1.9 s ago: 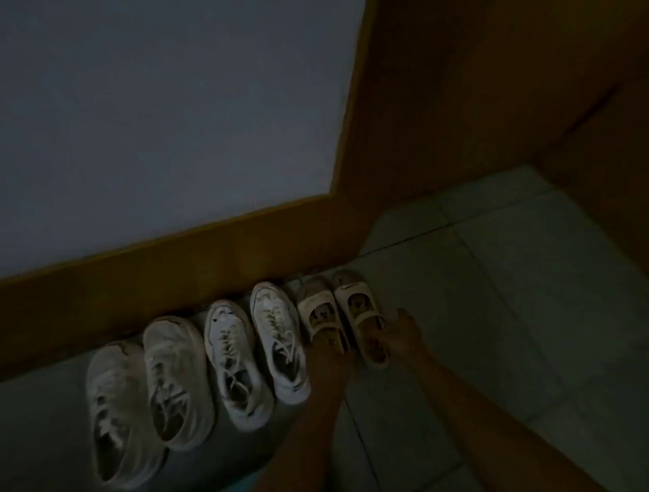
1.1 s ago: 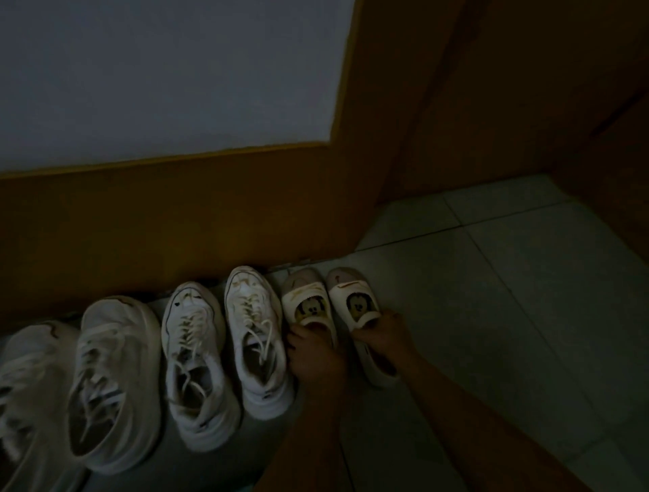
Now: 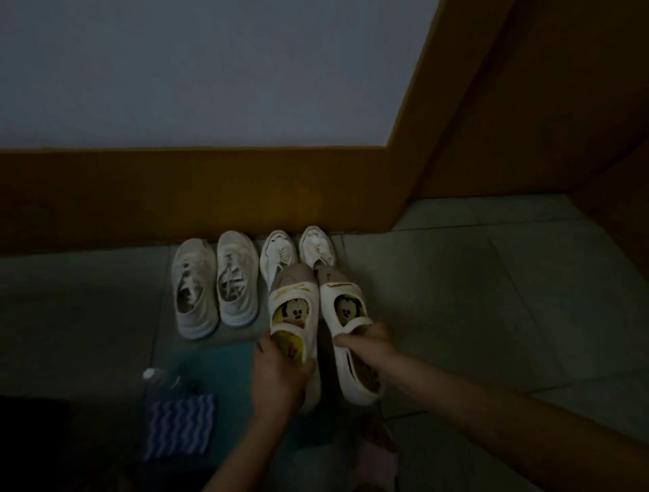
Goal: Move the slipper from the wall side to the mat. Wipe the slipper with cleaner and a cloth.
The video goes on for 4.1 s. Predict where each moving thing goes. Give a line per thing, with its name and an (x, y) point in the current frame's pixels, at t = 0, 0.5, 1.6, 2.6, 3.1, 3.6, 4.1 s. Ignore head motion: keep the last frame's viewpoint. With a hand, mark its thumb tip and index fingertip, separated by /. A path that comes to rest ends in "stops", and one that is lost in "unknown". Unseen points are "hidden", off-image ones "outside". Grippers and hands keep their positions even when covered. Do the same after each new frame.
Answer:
white strap slipper with Mickey insole: (293, 335) (241, 402) (238, 419) stops
white strap slipper with Mickey insole: (350, 333) (294, 402) (279, 417) (273, 412) stops
small clear spray bottle: (162, 380) (162, 380) (162, 380) (166, 376) (271, 313) (311, 333) (305, 328)
blue and white wavy-striped cloth: (180, 426) (180, 426) (180, 426) (181, 427) (167, 380) (173, 392) (169, 392)
left hand: (314, 361)/(274, 336) (262, 429)/(213, 396) (201, 420)/(188, 416) (165, 425)/(152, 430) (160, 367)/(154, 374) (166, 373)/(162, 378) (164, 374)/(159, 380)
right hand: (330, 339)/(362, 326) (275, 409)/(318, 385) (267, 387)/(303, 354) (153, 380)/(157, 366) (274, 296)/(254, 297) (291, 314)/(298, 340) (282, 317)/(293, 336)

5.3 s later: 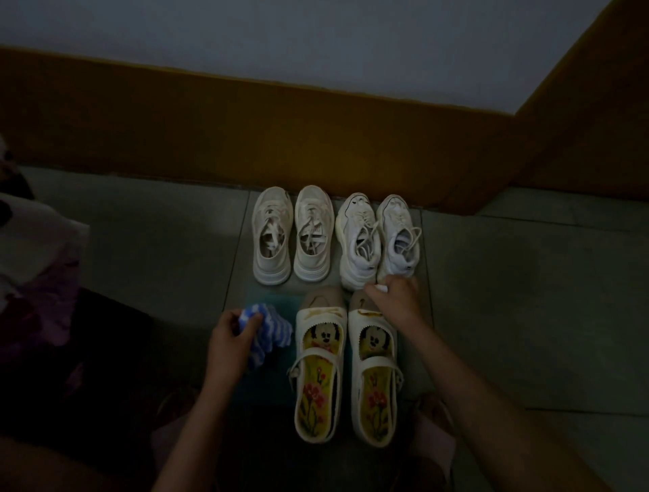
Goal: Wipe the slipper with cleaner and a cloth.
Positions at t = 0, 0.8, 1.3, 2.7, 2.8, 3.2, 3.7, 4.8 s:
white strap slipper with Mickey insole: (374, 368) (374, 368) (374, 368) (374, 368) (374, 368) (374, 368) (374, 368) (387, 363)
small clear spray bottle: (386, 293) (416, 306) (336, 288) (268, 308) stops
blue and white wavy-striped cloth: (265, 331) (265, 329) (264, 332) (222, 327) (219, 331) (243, 318) (353, 314) (390, 278)
left hand: (258, 314)/(255, 321) (259, 313)/(255, 318) (257, 315)/(252, 316) (208, 310)/(210, 317) (208, 313)/(213, 325) (241, 288)/(238, 294) (336, 294)/(327, 285) (389, 344)/(354, 310)
right hand: (367, 285)/(382, 301) (400, 295)/(409, 313) (315, 281)/(330, 289) (256, 314)/(261, 297) (254, 316)/(258, 294) (311, 285)/(299, 275) (371, 293)/(361, 285) (386, 278)/(389, 281)

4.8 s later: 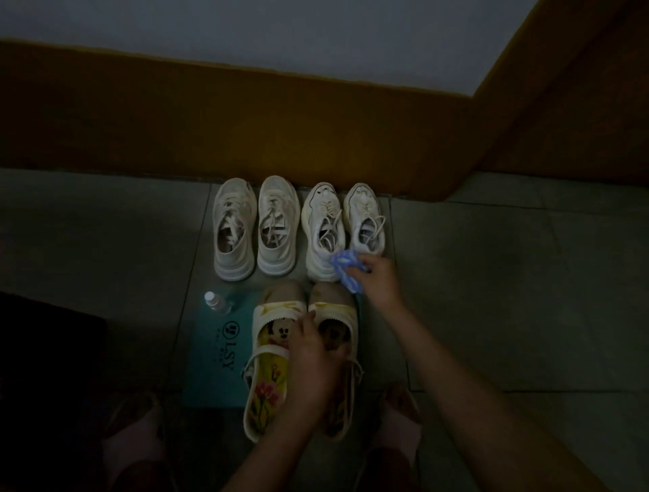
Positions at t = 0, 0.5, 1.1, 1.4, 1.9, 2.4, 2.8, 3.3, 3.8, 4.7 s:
blue and white wavy-striped cloth: (348, 269) (333, 288) (338, 293) (353, 318) (360, 291) (330, 308) (372, 298) (353, 313) (370, 348) (360, 372)
left hand: (346, 337)/(311, 304) (352, 347)/(312, 310) (347, 346)/(313, 313) (345, 347)/(313, 313) (348, 349)/(315, 316) (343, 351)/(315, 317) (343, 351)/(315, 318) (342, 353)/(314, 316) (348, 354)/(316, 316) (337, 395)/(309, 338)
right hand: (345, 269)/(347, 272) (330, 290)/(338, 298) (341, 298)/(344, 289) (354, 323)/(355, 315) (359, 288)/(363, 287) (338, 308)/(330, 298) (376, 299)/(376, 294) (352, 316)/(354, 315) (368, 346)/(365, 346) (357, 370)/(354, 366)

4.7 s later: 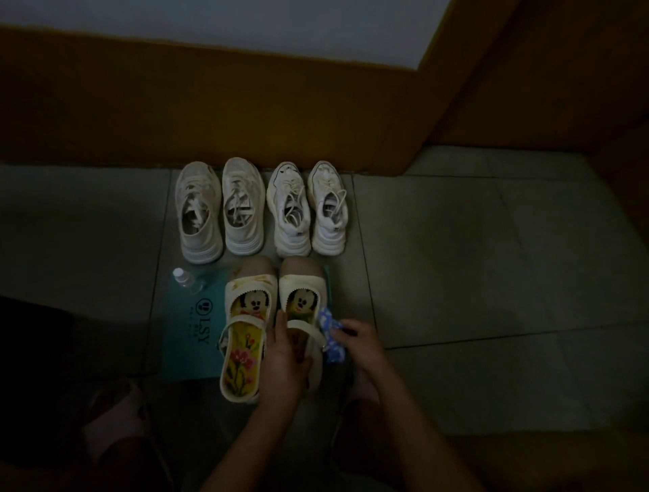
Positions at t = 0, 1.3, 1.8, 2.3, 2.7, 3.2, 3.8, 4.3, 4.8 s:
white strap slipper with Mickey insole: (303, 323) (299, 331) (304, 325) (314, 327) stops
blue and white wavy-striped cloth: (331, 334) (266, 288) (244, 286) (306, 251) (306, 273) (294, 249) (298, 275) (304, 236) (314, 264)
left hand: (309, 354)/(279, 306) (257, 271)/(268, 273) (242, 272)/(236, 266) (306, 252)/(308, 245) (301, 277)/(303, 269) (290, 251)/(291, 250) (295, 274)/(296, 271) (299, 237)/(302, 232) (307, 267)/(313, 263)
right hand: (327, 332)/(325, 329) (300, 264)/(291, 264) (284, 318)/(320, 280) (298, 320)/(324, 285) stops

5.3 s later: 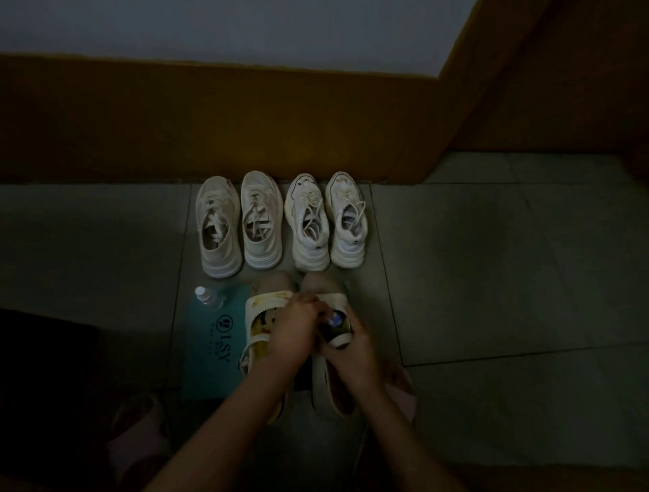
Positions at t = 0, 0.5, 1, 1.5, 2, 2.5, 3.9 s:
blue and white wavy-striped cloth: (334, 319) (337, 284) (321, 310) (326, 337) (329, 382) (334, 431) (335, 281)
left hand: (326, 321)/(332, 316) (334, 283)/(334, 278) (314, 307)/(320, 304) (321, 324)/(329, 317) (326, 375)/(333, 366) (336, 420)/(346, 414) (328, 342)/(321, 318)
right hand: (312, 337)/(339, 306) (310, 332)/(338, 306) (320, 337)/(335, 311) (330, 339)/(343, 311) (329, 338)/(345, 313) (325, 336)/(343, 313) (329, 282)/(336, 274)

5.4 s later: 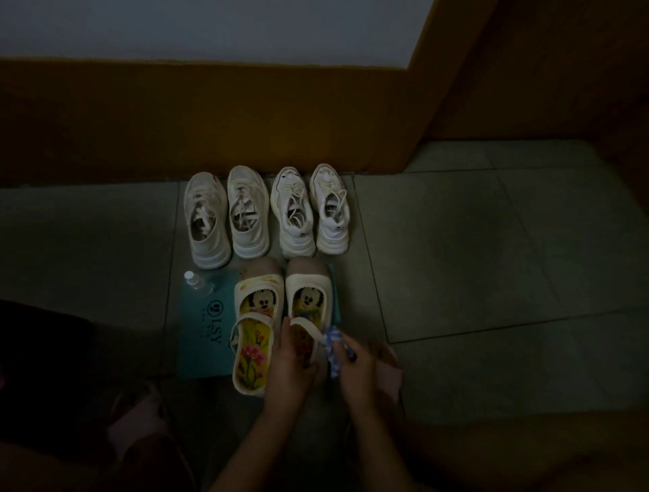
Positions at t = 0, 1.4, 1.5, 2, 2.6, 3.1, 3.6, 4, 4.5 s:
blue and white wavy-striped cloth: (335, 350) (328, 318) (315, 294) (278, 268) (259, 277) (274, 307) (256, 265) (263, 301) (269, 280)
left hand: (319, 360)/(291, 314) (282, 334)/(266, 305) (277, 336)/(240, 301) (268, 346)/(230, 310) (259, 351)/(230, 313) (253, 353)/(227, 316) stops
right hand: (337, 342)/(332, 334) (322, 312)/(328, 296) (310, 289)/(315, 274) (274, 264)/(277, 252) (261, 276)/(257, 268) (272, 300)/(278, 301) (260, 262)/(266, 257) (265, 296)/(268, 289) (268, 275)/(277, 269)

